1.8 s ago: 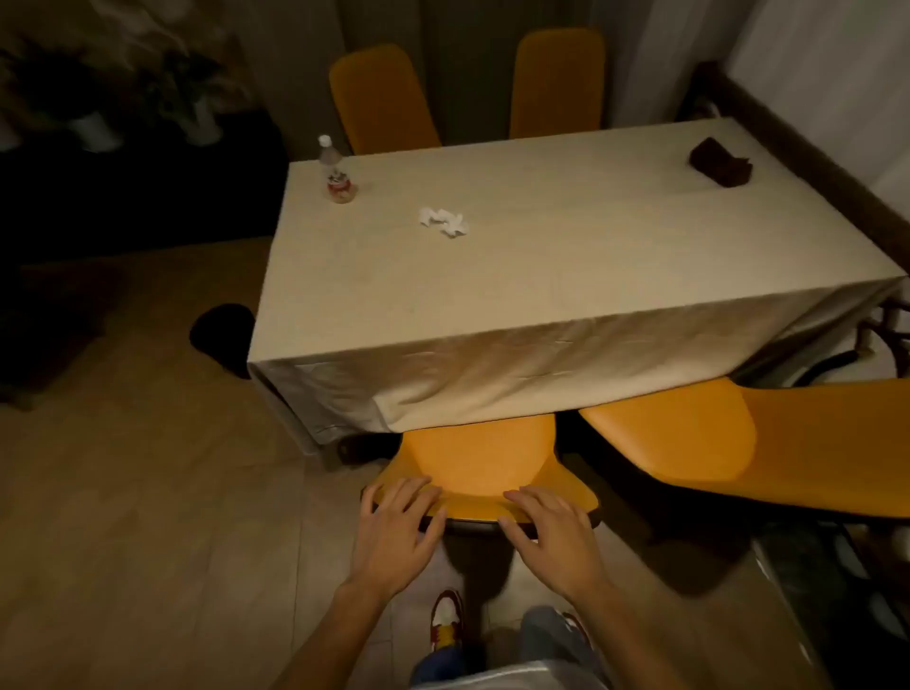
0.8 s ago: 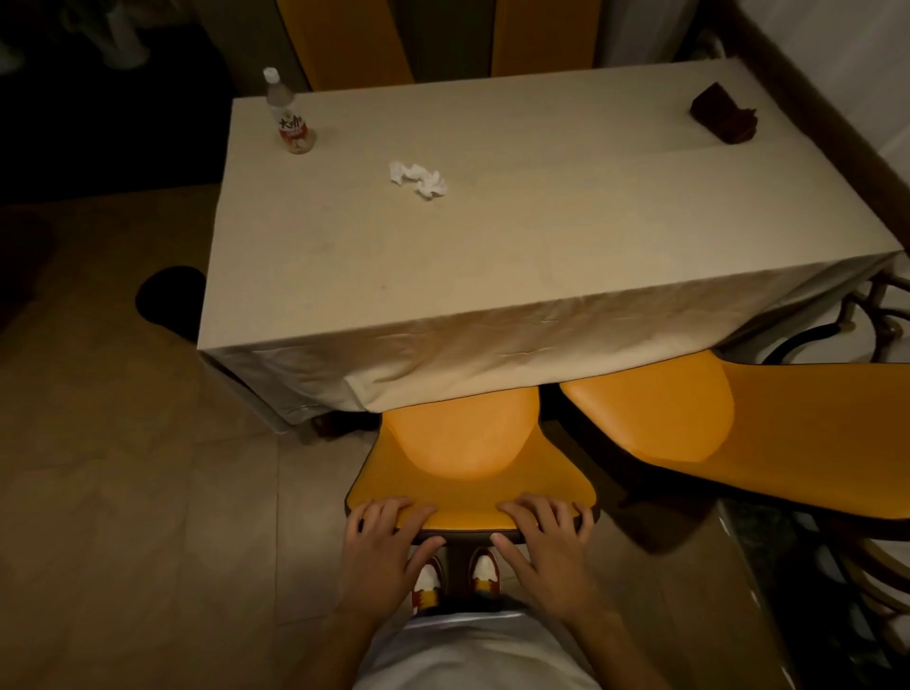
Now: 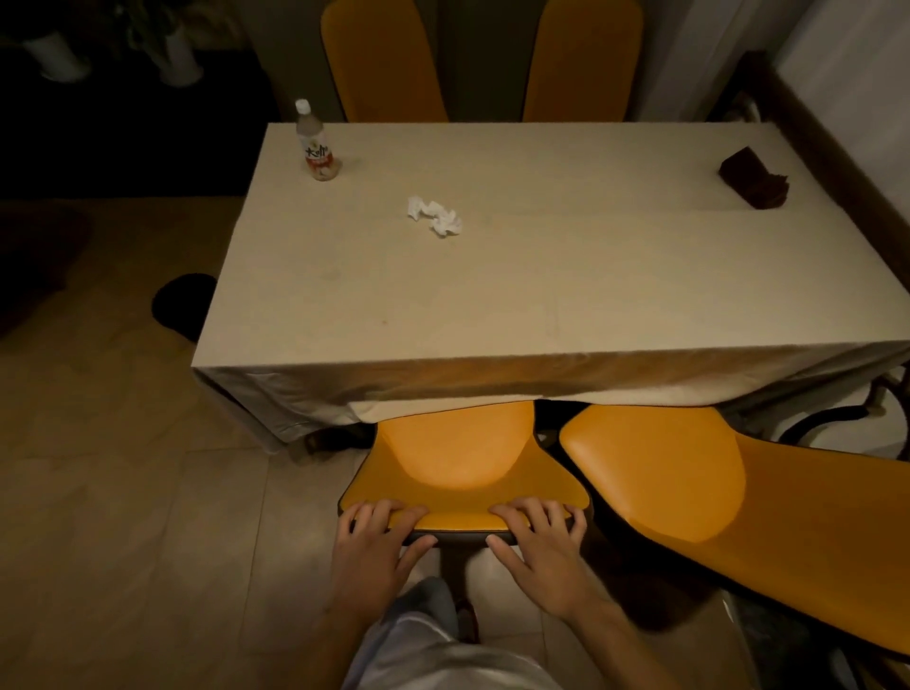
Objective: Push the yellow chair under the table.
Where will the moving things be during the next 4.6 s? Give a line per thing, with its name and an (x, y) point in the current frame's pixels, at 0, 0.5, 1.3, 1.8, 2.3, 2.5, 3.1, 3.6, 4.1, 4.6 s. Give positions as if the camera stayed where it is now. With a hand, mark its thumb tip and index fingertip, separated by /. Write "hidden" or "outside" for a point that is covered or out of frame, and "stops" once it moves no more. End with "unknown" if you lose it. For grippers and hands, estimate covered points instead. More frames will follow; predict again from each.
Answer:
yellow chair: (461, 469) (455, 435) (444, 403) (440, 398) (442, 393) (444, 385) (435, 392) stops
left hand: (428, 534)/(424, 514) (427, 465)/(422, 451) (405, 389)/(405, 385) (403, 368)/(404, 365) (404, 367)/(403, 359) (391, 362)/(394, 363) (428, 436)/(424, 429) (587, 541)/(568, 513) (827, 676)/(783, 638) outside
right hand: (493, 534)/(492, 516) (489, 464)/(487, 453) (464, 385)/(464, 378) (460, 363)/(460, 361) (458, 367)/(461, 357) (464, 361)/(470, 354) (499, 435)/(505, 415) (673, 562)/(666, 530) outside outside

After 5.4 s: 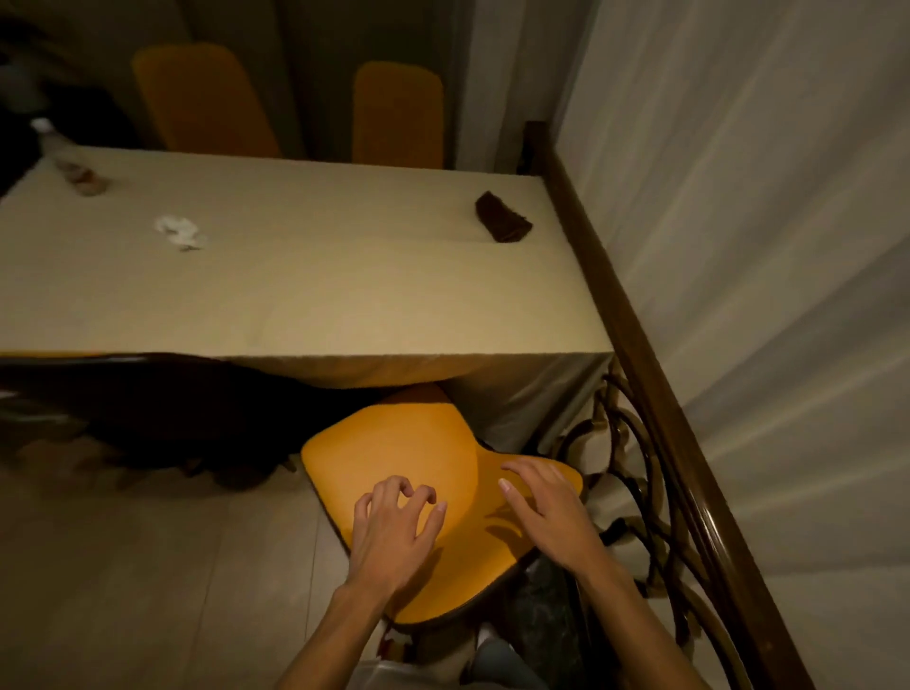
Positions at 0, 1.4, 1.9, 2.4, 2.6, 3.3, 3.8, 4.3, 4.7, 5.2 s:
yellow chair: (444, 498) (418, 479) (400, 449) (388, 437) (390, 432) (383, 430) (366, 425) (360, 421) (371, 409) (363, 389)
left hand: (437, 504)/(432, 503) (477, 545)/(449, 542) (425, 490)/(404, 487) (360, 448)/(355, 448) (346, 429)/(344, 432) (318, 402)/(314, 403) (309, 360)/(307, 363) (305, 348)/(307, 350) (301, 337)/(296, 342) (290, 379)/(284, 385)
right hand: (505, 481)/(499, 464) (509, 526)/(504, 504) (460, 476)/(460, 458) (404, 433)/(412, 423) (390, 419)/(402, 411) (357, 392)/(372, 386) (350, 362)/(367, 361) (342, 347)/(361, 351) (356, 345)/(364, 342) (340, 354)/(352, 352)

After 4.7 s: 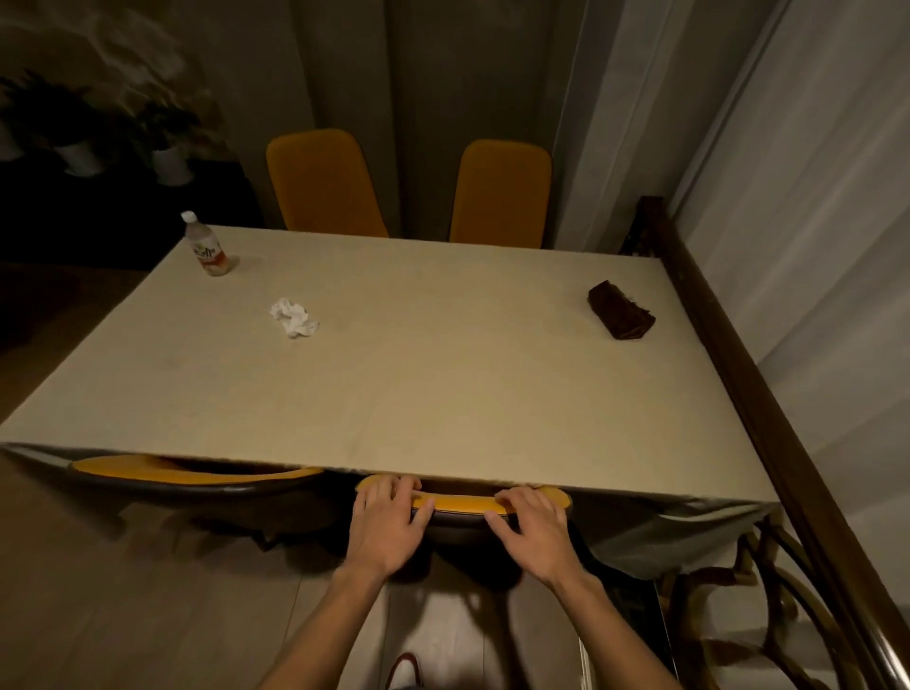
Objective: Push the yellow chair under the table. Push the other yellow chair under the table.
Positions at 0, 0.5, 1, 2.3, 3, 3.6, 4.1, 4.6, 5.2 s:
yellow chair: (462, 508) (455, 482) stops
left hand: (430, 497)/(419, 490) (421, 572)/(409, 566) (307, 680)/(301, 676) outside outside outside outside outside outside
right hand: (489, 508)/(494, 496) (482, 546)/(489, 529) (376, 638)/(379, 598) outside outside outside outside outside outside

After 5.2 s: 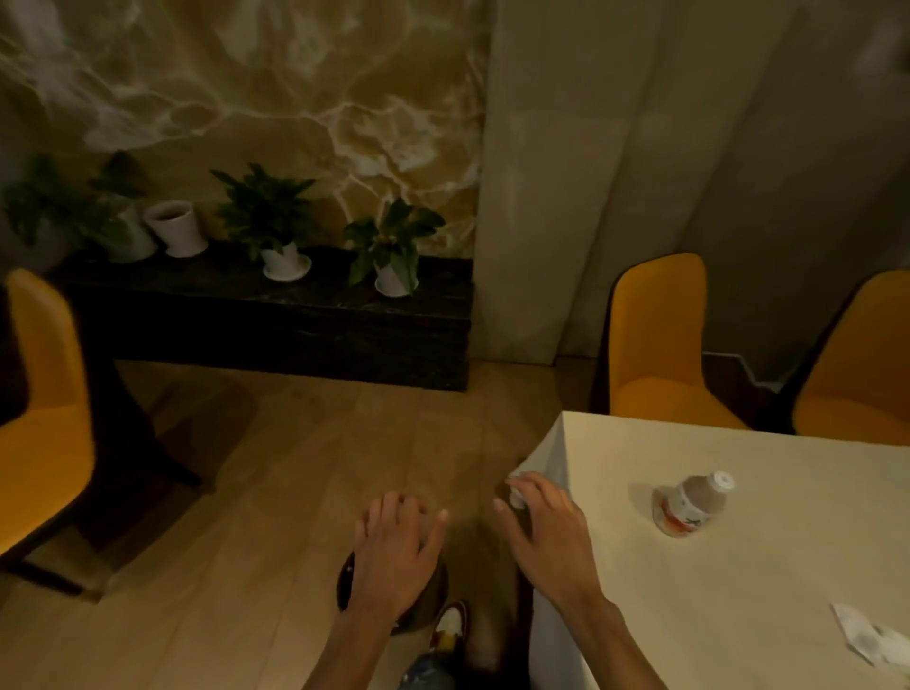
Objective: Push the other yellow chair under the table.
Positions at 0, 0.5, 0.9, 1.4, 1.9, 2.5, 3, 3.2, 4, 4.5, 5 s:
left hand: (442, 514)/(428, 520) (482, 339)/(473, 352) (508, 284)/(499, 300) (562, 230)/(551, 240) (605, 212)/(597, 221) (669, 211)/(667, 226) (693, 248)/(692, 254) (689, 257)/(687, 264) (688, 251)/(685, 269) (687, 256)/(686, 270) (704, 262)/(700, 283)
right hand: (498, 500)/(504, 482) (528, 340)/(535, 346) (549, 286)/(552, 291) (593, 229)/(596, 236) (625, 215)/(633, 227) (673, 223)/(682, 241) (688, 248)/(690, 268) (684, 254)/(682, 279) (673, 247)/(665, 274) (668, 250)/(660, 272) (681, 266)/(671, 287)

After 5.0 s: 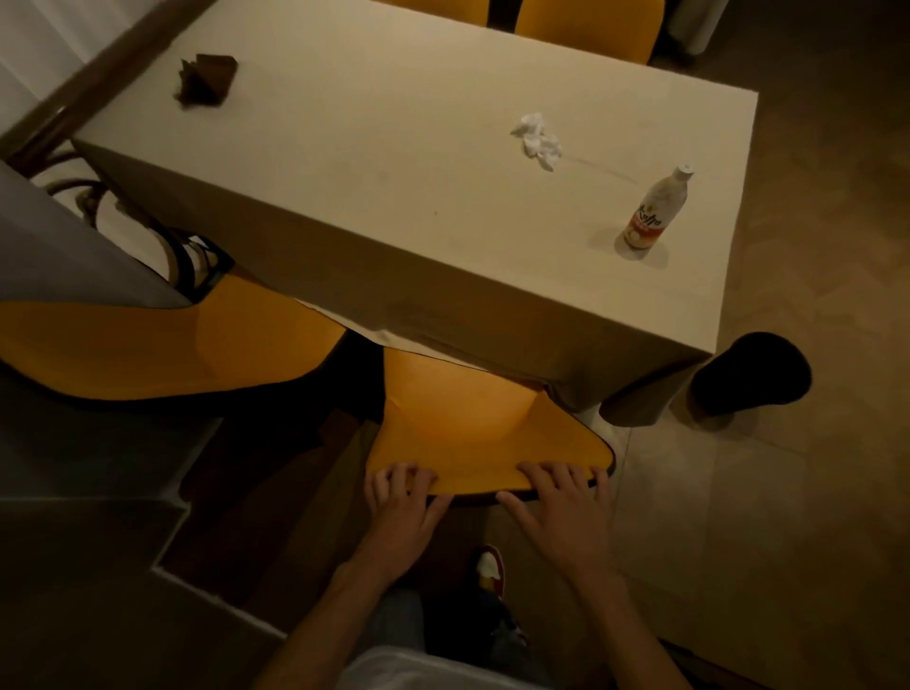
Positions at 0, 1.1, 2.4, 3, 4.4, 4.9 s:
yellow chair: (476, 434) (461, 391) (454, 334) (469, 318) (499, 317) (499, 317)
left hand: (446, 491)/(432, 485) (395, 389)/(395, 390) (395, 298)/(387, 294) (425, 261)/(414, 264) (324, 265)/(326, 267) (128, 302)/(137, 302)
right hand: (505, 491)/(521, 472) (453, 404)/(478, 401) (437, 316)/(460, 322) (467, 281)/(484, 286) (385, 250)/(397, 248) (197, 280)/(216, 269)

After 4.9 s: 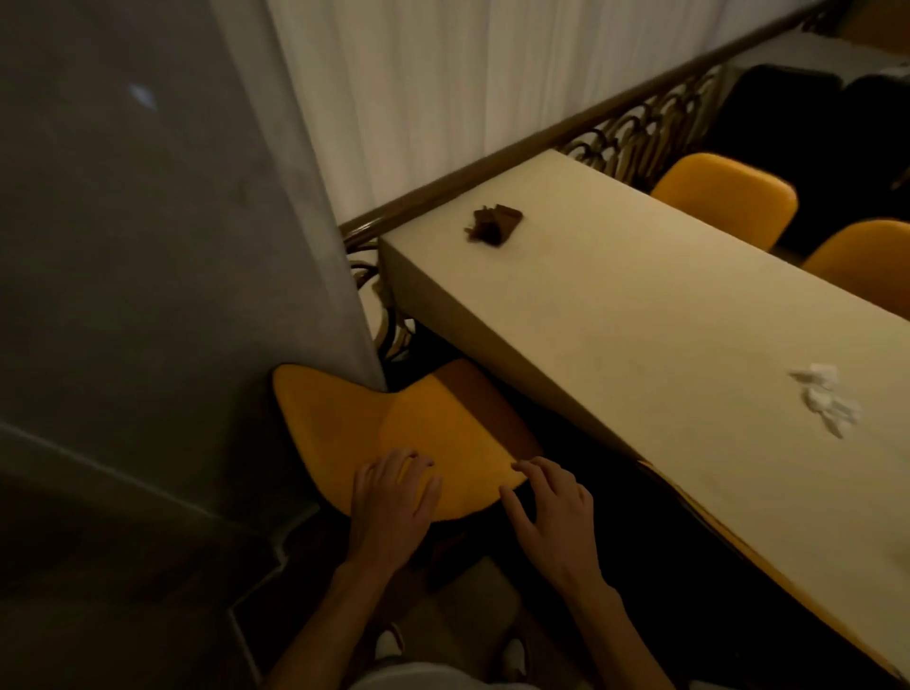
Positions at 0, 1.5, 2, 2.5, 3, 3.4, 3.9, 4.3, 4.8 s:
yellow chair: (391, 434) (391, 434) (411, 444) (406, 450) (434, 439) (458, 432) (484, 417) (488, 411) (503, 409)
left hand: (432, 478)/(429, 469) (282, 404)/(294, 403) (279, 404)/(295, 409) (274, 406)/(293, 407) (321, 397)/(335, 401) (371, 379)/(384, 385) (427, 347)/(435, 354) (441, 337)/(446, 343) (469, 327)/(471, 333)
right hand: (508, 489)/(512, 468) (328, 413)/(353, 413) (291, 436)/(313, 445) (285, 445)/(309, 456) (341, 430)/(363, 443) (395, 408)/(415, 423) (452, 376)/(471, 386) (466, 365)/(477, 381) (495, 346)/(511, 363)

